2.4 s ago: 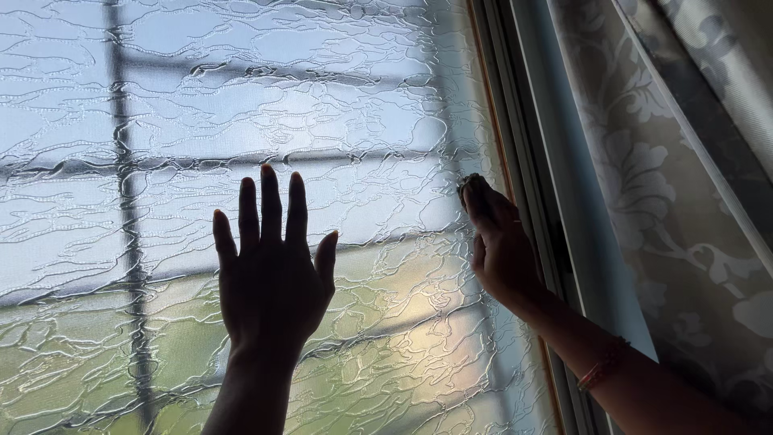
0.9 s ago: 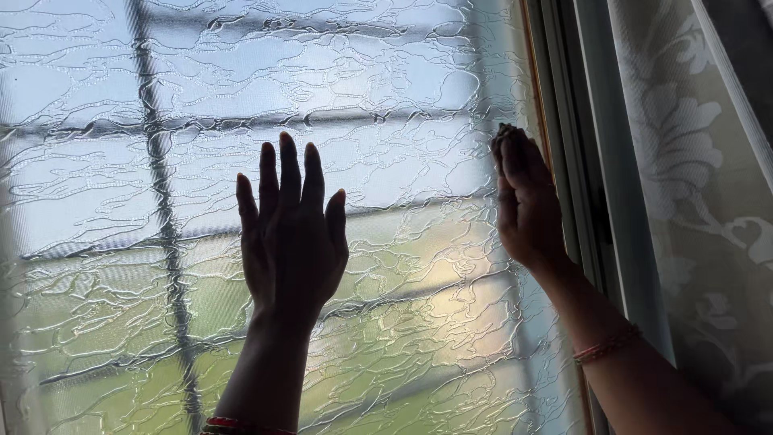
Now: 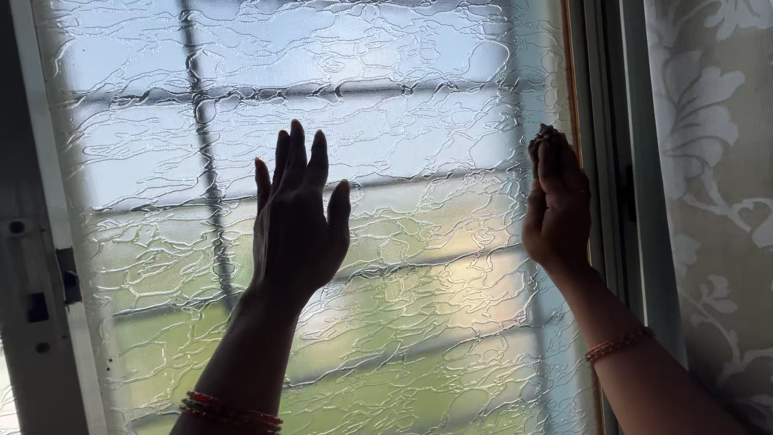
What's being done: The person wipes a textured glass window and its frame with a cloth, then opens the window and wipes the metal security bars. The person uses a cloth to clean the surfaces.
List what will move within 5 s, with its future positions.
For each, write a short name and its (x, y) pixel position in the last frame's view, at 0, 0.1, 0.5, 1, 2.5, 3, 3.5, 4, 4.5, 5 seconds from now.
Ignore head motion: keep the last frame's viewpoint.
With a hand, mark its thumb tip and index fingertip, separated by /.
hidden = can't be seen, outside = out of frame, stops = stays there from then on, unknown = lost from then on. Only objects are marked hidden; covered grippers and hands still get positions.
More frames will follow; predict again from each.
small crumpled cleaning cloth: (545, 143) (546, 145) (529, 142) (291, 145) (152, 82) outside (195, 123) (233, 395) (361, 158) (377, 313)
left hand: (344, 187)/(317, 135) (294, 218)/(252, 163) (233, 276)/(175, 220) (219, 279)/(171, 224) (48, 305)/outside (41, 310)/outside (47, 308)/outside (170, 314)/(175, 230) (275, 277)/(240, 228) (271, 278)/(240, 230)
right hand: (538, 179)/(541, 140) (538, 179)/(542, 140) (499, 166)/(533, 124) (321, 190)/(279, 145) (178, 142)/(129, 88) outside (224, 164)/(164, 113) (275, 412)/(220, 403) (367, 214)/(348, 171) (412, 343)/(370, 325)

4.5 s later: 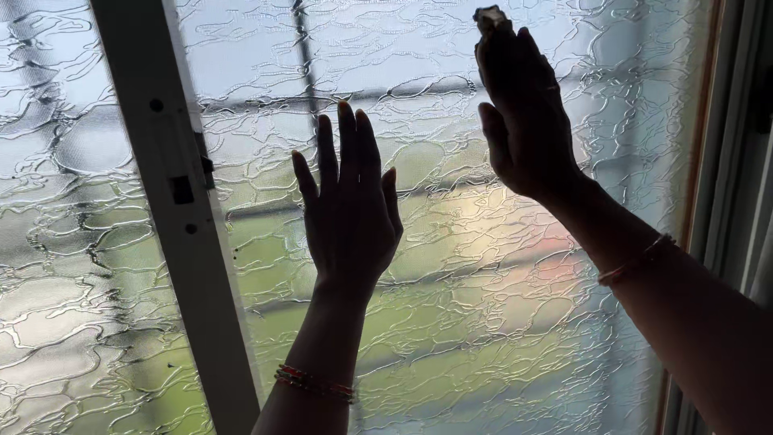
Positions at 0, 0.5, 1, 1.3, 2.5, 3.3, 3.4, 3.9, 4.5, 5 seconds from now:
small crumpled cleaning cloth: (493, 36) (476, 216) (499, 150) (611, 103) (673, 209) (629, 253) (541, 286) (502, 314) (446, 269) (579, 173)
left hand: (390, 171)/(359, 117) (389, 171)/(361, 117) (389, 172)/(361, 120) (402, 173)/(366, 119) (527, 249)/(502, 200) (540, 256)/(512, 207) (541, 256)/(512, 206) (399, 303)/(346, 264) (353, 328)/(312, 289) (347, 330)/(312, 292)
right hand: (484, 107)/(479, 52) (509, 246)/(471, 227) (507, 214)/(495, 168) (604, 163)/(596, 122) (635, 248)/(657, 210) (590, 298)/(612, 262) (527, 334)/(533, 296) (507, 361)/(488, 332) (450, 324)/(435, 289) (549, 205)/(557, 162)

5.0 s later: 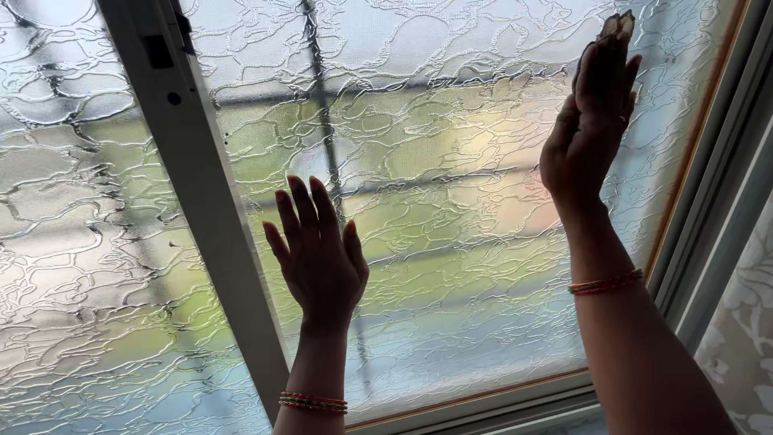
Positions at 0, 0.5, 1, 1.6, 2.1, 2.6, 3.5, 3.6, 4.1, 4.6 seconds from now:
small crumpled cleaning cloth: (604, 51) (350, 158) (265, 80) (321, 292) (395, 333) (505, 153) (565, 131) (565, 129) (565, 281) (612, 196)
left hand: (349, 221)/(314, 182) (278, 280)/(230, 236) (262, 281)/(227, 240) (270, 279)/(233, 242) (372, 280)/(351, 237) (393, 281)/(379, 242) (475, 270)/(466, 232) (474, 270)/(465, 232) (533, 269)/(536, 231) (531, 270)/(532, 234)
right hand: (565, 92)/(582, 38) (389, 187)/(344, 162) (300, 139)/(289, 83) (357, 294)/(311, 301) (409, 350)/(374, 346) (496, 197)/(488, 160) (559, 159)/(559, 122) (542, 175)/(560, 133) (549, 300)/(562, 270) (584, 223)/(617, 185)

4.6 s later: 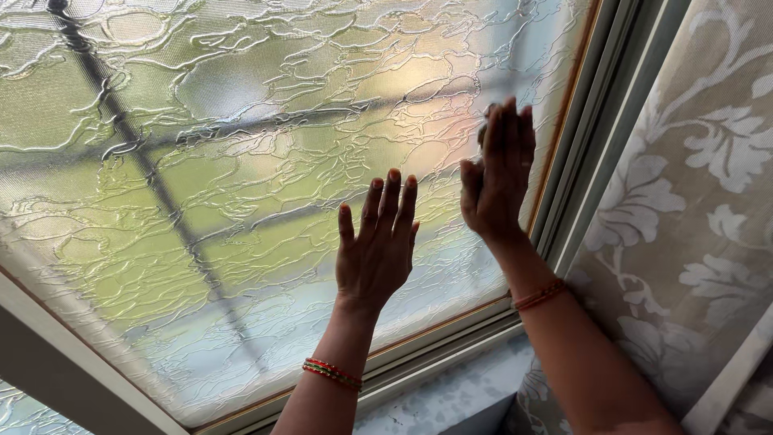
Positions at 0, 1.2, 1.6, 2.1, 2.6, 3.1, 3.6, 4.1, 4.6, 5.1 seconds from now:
small crumpled cleaning cloth: (494, 129) (498, 304) (517, 182) (475, 256) (463, 291) (414, 129) (417, 325) (349, 167) (332, 242) (320, 374)
left hand: (415, 221)/(411, 180) (415, 223)/(412, 181) (428, 232)/(414, 184) (442, 306)/(448, 270) (449, 357)/(448, 332) (384, 205)/(366, 154) (415, 385)/(412, 343) (311, 189)/(270, 135) (329, 308)/(318, 273) (299, 394)/(295, 363)
right hand: (466, 163)/(499, 116) (492, 319)/(499, 287) (514, 202)/(527, 165) (475, 281)/(464, 255) (480, 309)/(461, 285) (403, 183)/(401, 134) (433, 348)/(412, 325) (374, 206)/(336, 178) (331, 284)/(324, 243) (335, 390)/(308, 376)

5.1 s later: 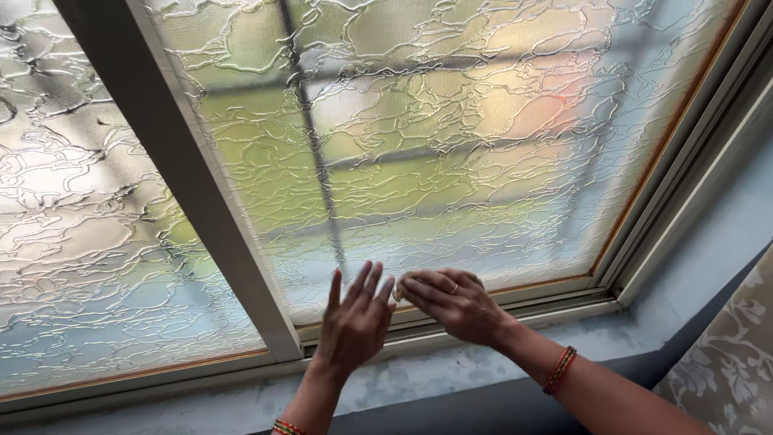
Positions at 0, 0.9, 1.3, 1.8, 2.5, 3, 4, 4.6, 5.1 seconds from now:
small crumpled cleaning cloth: (412, 288) (364, 263) (354, 283) (268, 52) (337, 319) (171, 28) (253, 292) (103, 119) (253, 340)
left hand: (391, 301)/(391, 276) (363, 325)/(351, 292) (321, 311)/(320, 274) (301, 145)/(250, 85) (308, 347)/(311, 329) (187, 155)/(123, 93) (218, 286)/(168, 251) (132, 171)/(87, 115) (221, 358)/(232, 321)
right hand: (423, 303)/(402, 286) (379, 283)/(354, 265) (357, 305)/(330, 289) (307, 104)/(257, 56) (340, 338)/(313, 324) (228, 100)/(142, 32) (282, 294)/(261, 313) (154, 177)/(88, 129) (264, 370)/(232, 350)

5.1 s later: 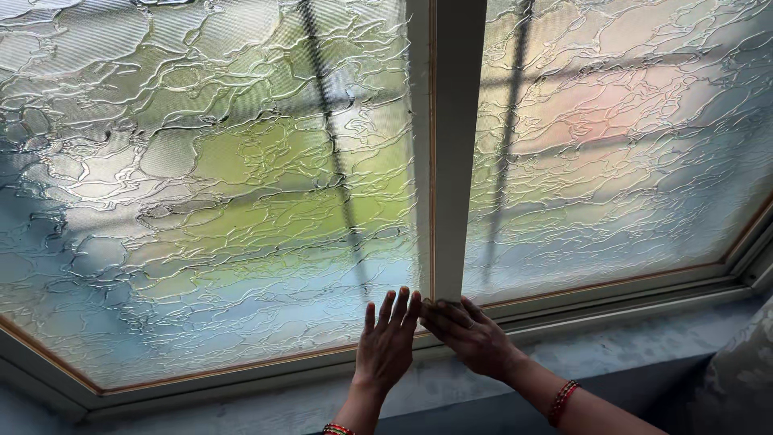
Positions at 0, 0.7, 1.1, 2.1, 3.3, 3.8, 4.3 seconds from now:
small crumpled cleaning cloth: (441, 311) outside (415, 193) (317, 17) (280, 11) (308, 184) (335, 348)
left hand: (401, 330)/(414, 295) (313, 14)/outside (301, 64)/outside (310, 140)/(263, 81) (263, 109)/(201, 36) (297, 206)/(270, 160) (320, 397)/(312, 355)
right hand: (453, 337)/(425, 319) outside (423, 237)/(405, 195) (340, 84)/(294, 15) (351, 53)/(273, 18) (323, 229)/(297, 191) (340, 371)/(317, 351)

